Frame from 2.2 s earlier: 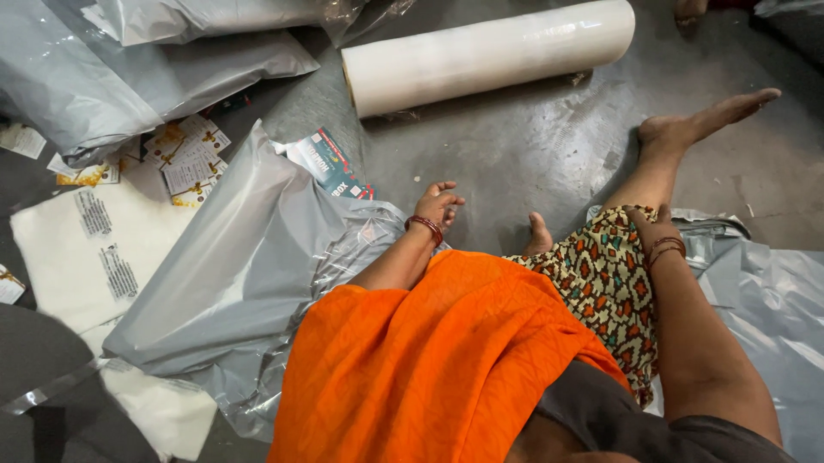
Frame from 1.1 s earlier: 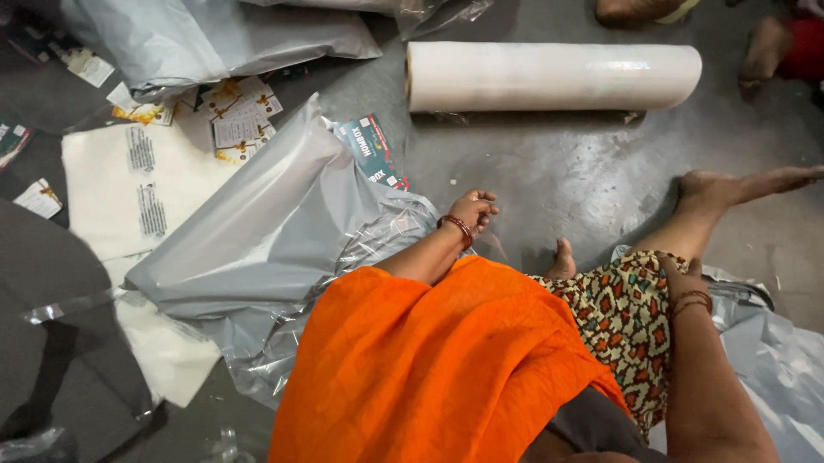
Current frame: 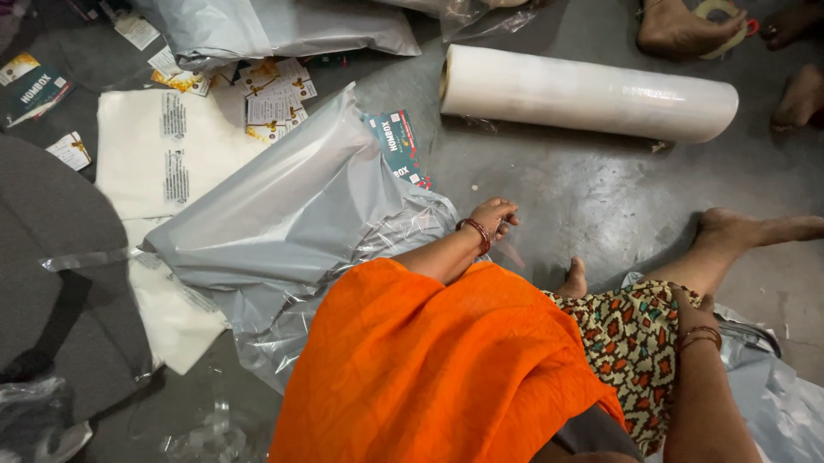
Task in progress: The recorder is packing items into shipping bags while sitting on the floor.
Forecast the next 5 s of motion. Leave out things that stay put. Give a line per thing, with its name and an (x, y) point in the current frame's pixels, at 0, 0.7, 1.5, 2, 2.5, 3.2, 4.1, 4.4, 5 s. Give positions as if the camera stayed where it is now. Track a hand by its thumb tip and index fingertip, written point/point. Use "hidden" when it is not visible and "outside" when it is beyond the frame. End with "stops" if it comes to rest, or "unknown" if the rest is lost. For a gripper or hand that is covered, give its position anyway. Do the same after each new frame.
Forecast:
grey plastic shipping bag: (783, 412) (783, 412) (783, 412) (783, 412) (783, 412) outside (704, 244) (693, 252) (765, 211)
left hand: (514, 207)/(513, 206) (515, 206)/(514, 205) (515, 204)/(514, 205) (497, 185)/(506, 200) (504, 187)/(503, 179) (523, 191)/(525, 188) (537, 205)/(535, 196) (519, 184)/(522, 170) (679, 140)/(702, 97)
right hand: (670, 287)/(711, 294) (674, 285)/(713, 293) (674, 284)/(712, 292) (685, 294)/(714, 287) (764, 423)/(802, 426) (778, 436)/(772, 437) (533, 258)/(523, 242) (541, 254)/(545, 235) (703, 209)/(772, 178)

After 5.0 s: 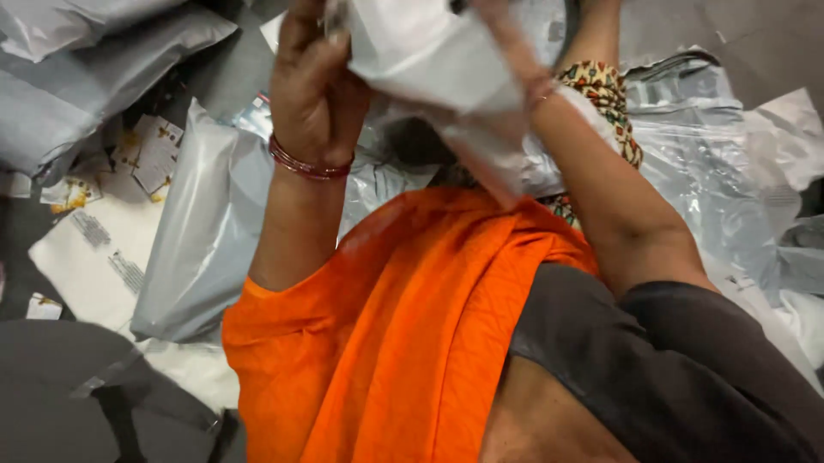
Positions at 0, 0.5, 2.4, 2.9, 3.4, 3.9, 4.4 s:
grey plastic shipping bag: (444, 71) (479, 115) (457, 81) (446, 122) (409, 167) (401, 121) (399, 116)
left hand: (338, 44)/outside (313, 65)/(303, 27) (295, 106)/(314, 100) (328, 182)/(326, 198) (278, 220)/(236, 176) (377, 172)/(354, 140) (368, 171)/(342, 141)
right hand: (488, 51)/outside (457, 133)/(460, 105) outside/(553, 0) (583, 116)/(574, 103) (543, 136)/(557, 99) (436, 206)/(415, 186) outside

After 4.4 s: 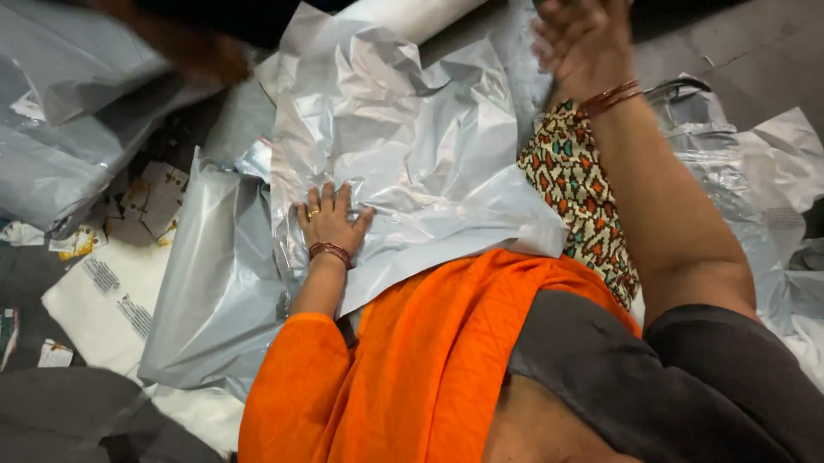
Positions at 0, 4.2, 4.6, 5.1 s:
grey plastic shipping bag: (399, 161) hidden outside outside
left hand: (370, 212)/(345, 184) (417, 224)/(418, 210) (417, 229)/(416, 216) (420, 230)/(420, 217)
right hand: outside/(566, 4) (490, 338)/(479, 291) outside outside

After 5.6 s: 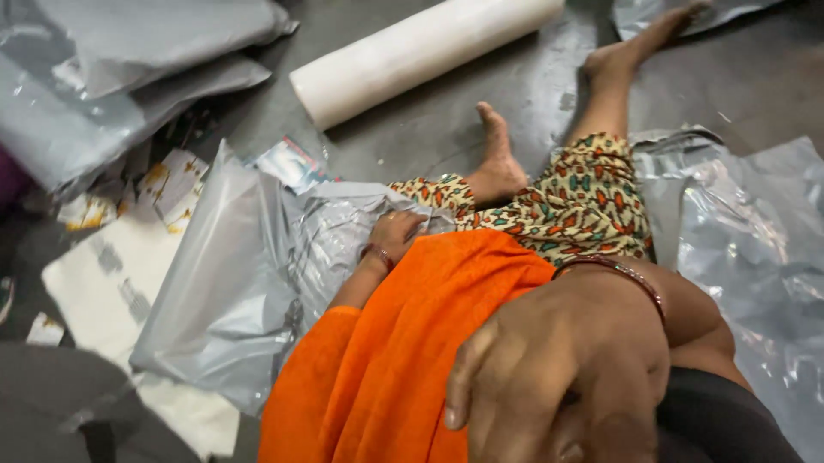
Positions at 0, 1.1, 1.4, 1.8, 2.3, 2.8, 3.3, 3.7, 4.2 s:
right hand: (596, 448)/outside (581, 188)/(602, 148) (580, 180)/(600, 143) (577, 179)/(601, 141) (576, 178)/(601, 141) (577, 177)/(602, 139) (584, 176)/(609, 139) (580, 180)/(596, 141) (545, 213)/(560, 175)

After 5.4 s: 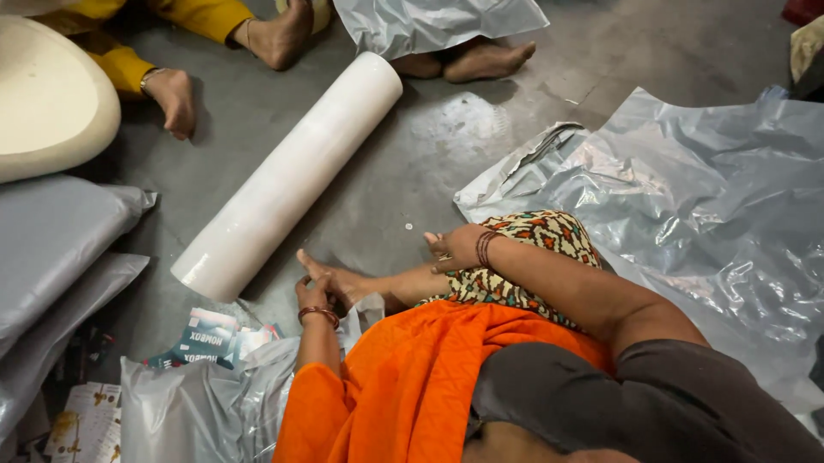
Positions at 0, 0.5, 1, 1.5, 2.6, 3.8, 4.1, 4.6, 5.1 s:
dark green Hombox card: hidden hidden hidden hidden hidden (145, 359) (155, 397) (270, 341) (350, 285)
dark green Hombox card: hidden hidden hidden hidden hidden (195, 336) (204, 367) (309, 277) (338, 271)
left hand: (328, 273)/(311, 274) (317, 273)/(317, 283) (317, 271)/(316, 273) (315, 266)/(312, 266) (248, 426)/(236, 424) (209, 334)/(173, 331) (206, 364)/(182, 365) (309, 281)/(281, 260) (343, 268)/(295, 251)
right hand: (435, 273)/(436, 255) (432, 271)/(433, 249) (432, 270)/(433, 248) (430, 266)/(431, 245) (408, 260)/(402, 242) (365, 286)/(366, 278) (363, 293)/(362, 283) (345, 285)/(326, 266) (397, 241)/(392, 232)

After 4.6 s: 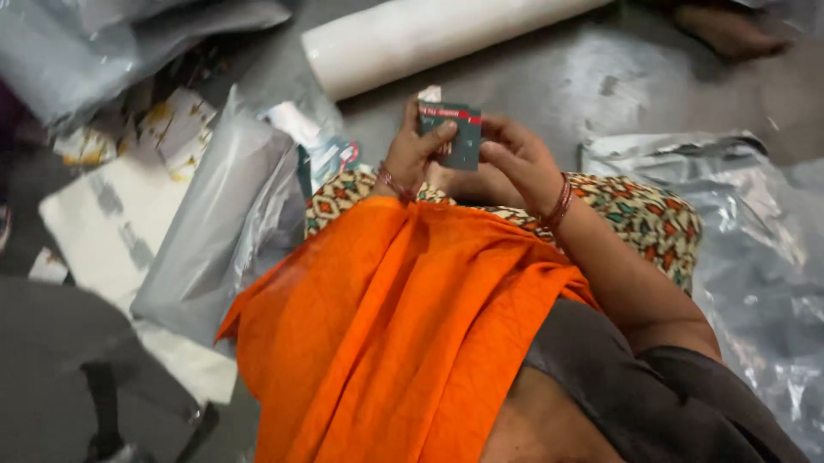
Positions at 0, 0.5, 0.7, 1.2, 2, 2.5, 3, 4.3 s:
dark green Hombox card: (456, 139) (532, 143) (617, 77) hidden hidden hidden outside outside
dark green Hombox card: (440, 126) (460, 141) (423, 144) (417, 162) (389, 121) (311, 150) (328, 174) (328, 174)
left hand: (451, 126)/(434, 91) (475, 139)/(442, 93) (438, 137)/(419, 122) (411, 125)/(417, 134) (391, 125)/(384, 115) (367, 125)/(356, 111) (396, 122)/(387, 112) (408, 121)/(410, 132)
right hand: (488, 150)/(479, 121) (545, 146)/(546, 134) (629, 97)/(630, 82) outside (624, 183)/(624, 165) (612, 170)/(615, 154) (604, 207)/(609, 188) (627, 297)/(632, 268)

